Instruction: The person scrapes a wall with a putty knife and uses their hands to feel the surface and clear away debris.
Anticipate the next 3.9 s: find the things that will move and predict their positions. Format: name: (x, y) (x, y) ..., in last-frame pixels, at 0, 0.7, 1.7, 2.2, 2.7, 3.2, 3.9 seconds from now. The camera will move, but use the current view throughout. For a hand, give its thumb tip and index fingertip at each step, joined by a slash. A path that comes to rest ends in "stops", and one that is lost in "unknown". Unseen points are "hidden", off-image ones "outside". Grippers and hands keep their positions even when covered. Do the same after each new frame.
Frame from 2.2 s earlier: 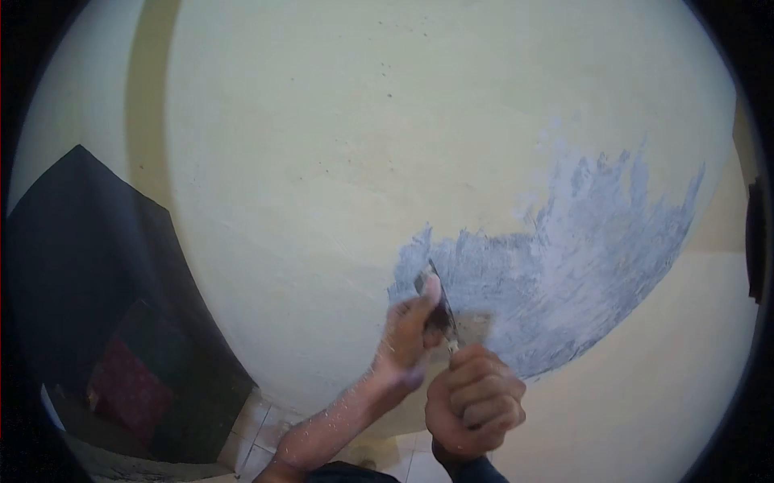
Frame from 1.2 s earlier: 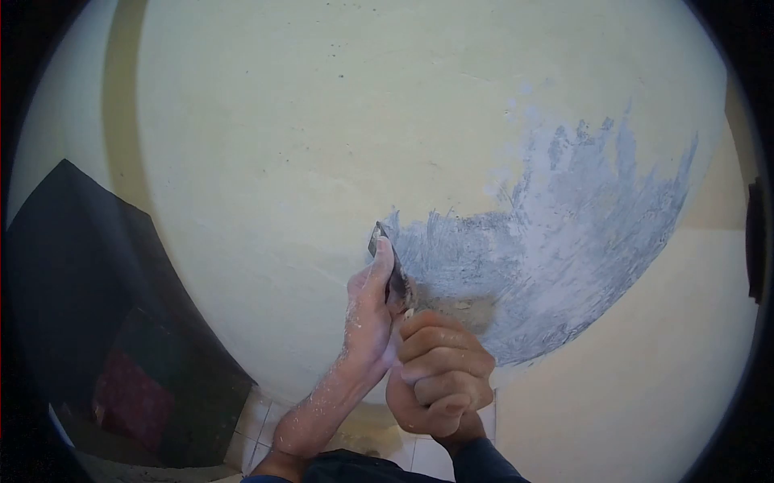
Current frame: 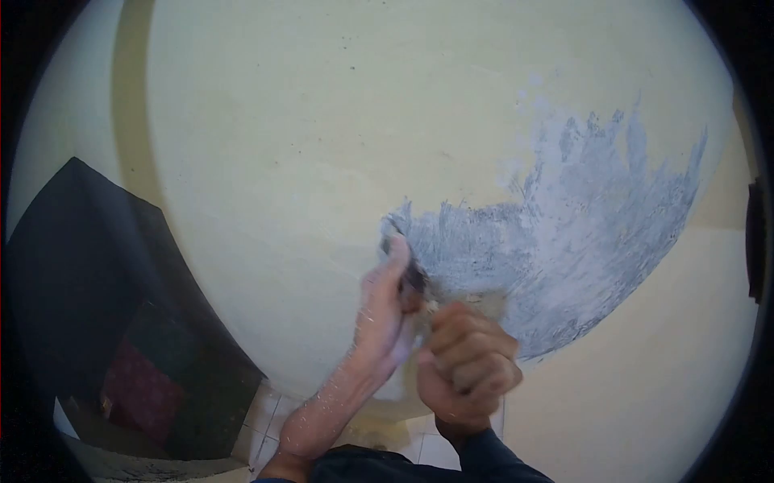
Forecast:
metal putty knife: (414, 273) (398, 271) (396, 280) (401, 283) (396, 274) (407, 280) (391, 266)
left hand: (398, 244)/(416, 277) (382, 234)/(401, 260) (389, 252)/(390, 298) (386, 249)/(387, 294) (376, 240)/(386, 290) (381, 238)/(396, 286) (387, 259)/(394, 304)
right hand: (488, 371)/(451, 380) (465, 369)/(431, 374) (460, 376)/(437, 385) (466, 389)/(438, 384) (458, 363)/(439, 371) (470, 386)/(442, 382) (469, 353)/(446, 361)

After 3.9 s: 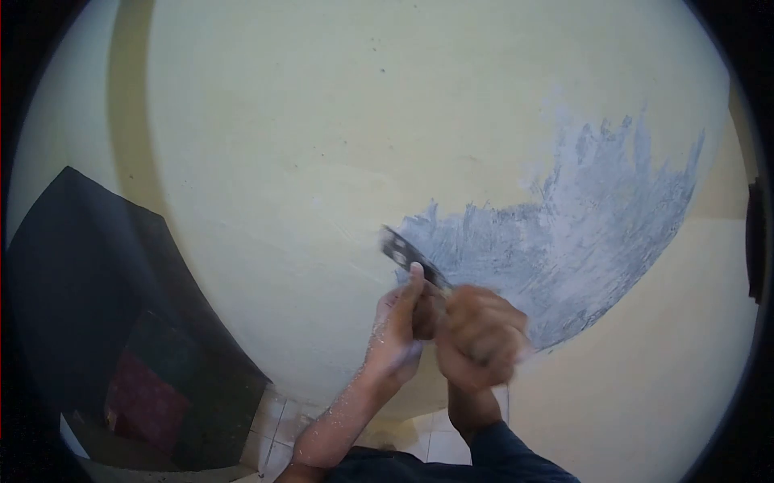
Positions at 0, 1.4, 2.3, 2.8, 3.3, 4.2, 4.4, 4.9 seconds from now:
metal putty knife: (422, 267) (430, 271) (430, 273) (433, 286) (433, 295) (427, 287) (417, 283) (421, 284)
left hand: (413, 260)/(422, 303) (319, 301)/(352, 334) (310, 301)/(337, 329) (317, 310)/(350, 337) (312, 316)/(344, 345) (297, 317)/(327, 347) (301, 319)/(330, 348) (334, 317)/(357, 351)
right hand: (510, 345)/(480, 355) (528, 346)/(487, 359) (526, 355)/(485, 368) (510, 358)/(481, 373) (531, 385)/(489, 390) (523, 359)/(478, 374) (509, 347)/(472, 361) (506, 365)/(466, 369)

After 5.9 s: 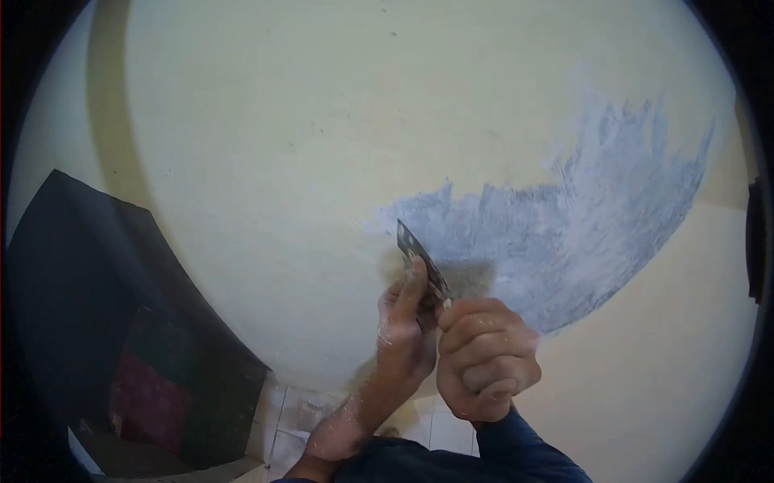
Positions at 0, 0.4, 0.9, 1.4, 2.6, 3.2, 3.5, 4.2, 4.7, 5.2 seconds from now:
metal putty knife: (427, 268) (409, 256) (440, 274) (431, 267) (414, 265) (401, 266) (403, 259) (406, 258) (404, 250) (407, 264)
left hand: (413, 261)/(432, 282) (397, 256)/(421, 275) (425, 260)/(444, 288) (416, 253)/(431, 284) (406, 244)/(414, 283) (395, 248)/(407, 265) (398, 242)/(409, 263) (403, 238)/(403, 277) (402, 232)/(412, 262) (406, 244)/(407, 272)
right hand: (514, 386)/(480, 381) (502, 336)/(469, 349) (501, 380)/(481, 385) (500, 346)/(485, 364) (481, 375)/(459, 379) (416, 330)/(419, 296) (426, 321)/(429, 288) (408, 309)/(424, 264) (415, 314)/(423, 262) (406, 320)/(419, 270)

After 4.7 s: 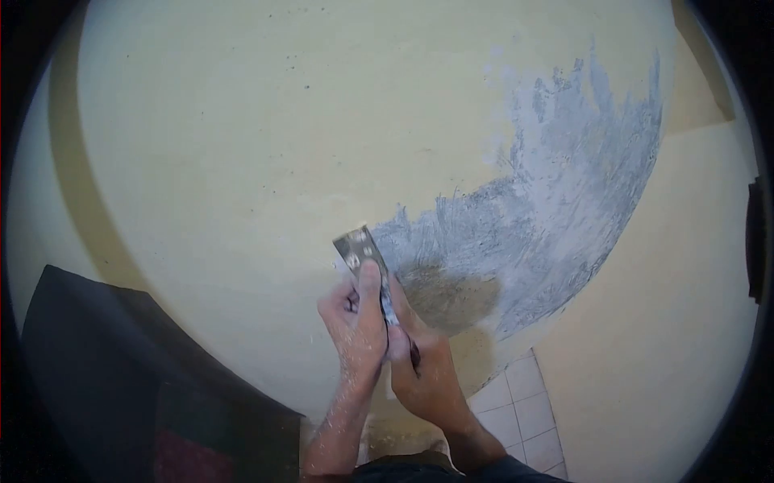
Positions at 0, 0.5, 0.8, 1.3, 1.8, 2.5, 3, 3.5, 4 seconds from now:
metal putty knife: (376, 280) (384, 293) (390, 291) (381, 292) (375, 280) (395, 295) (391, 271) (385, 268) (424, 297)
left hand: (370, 264)/(388, 289) (377, 274)/(386, 299) (384, 273)/(393, 297) (375, 273)/(382, 308) (371, 259)/(378, 297) (392, 273)/(393, 313) (384, 247)/(395, 288) (378, 247)/(394, 279) (416, 276)/(418, 314)
right hand: (402, 337)/(397, 287) (396, 344)/(396, 295) (403, 340)/(406, 291) (392, 343)/(396, 295) (383, 340)/(389, 291) (403, 346)/(404, 301) (409, 330)/(409, 277) (405, 325)/(405, 271) (435, 344)/(436, 292)

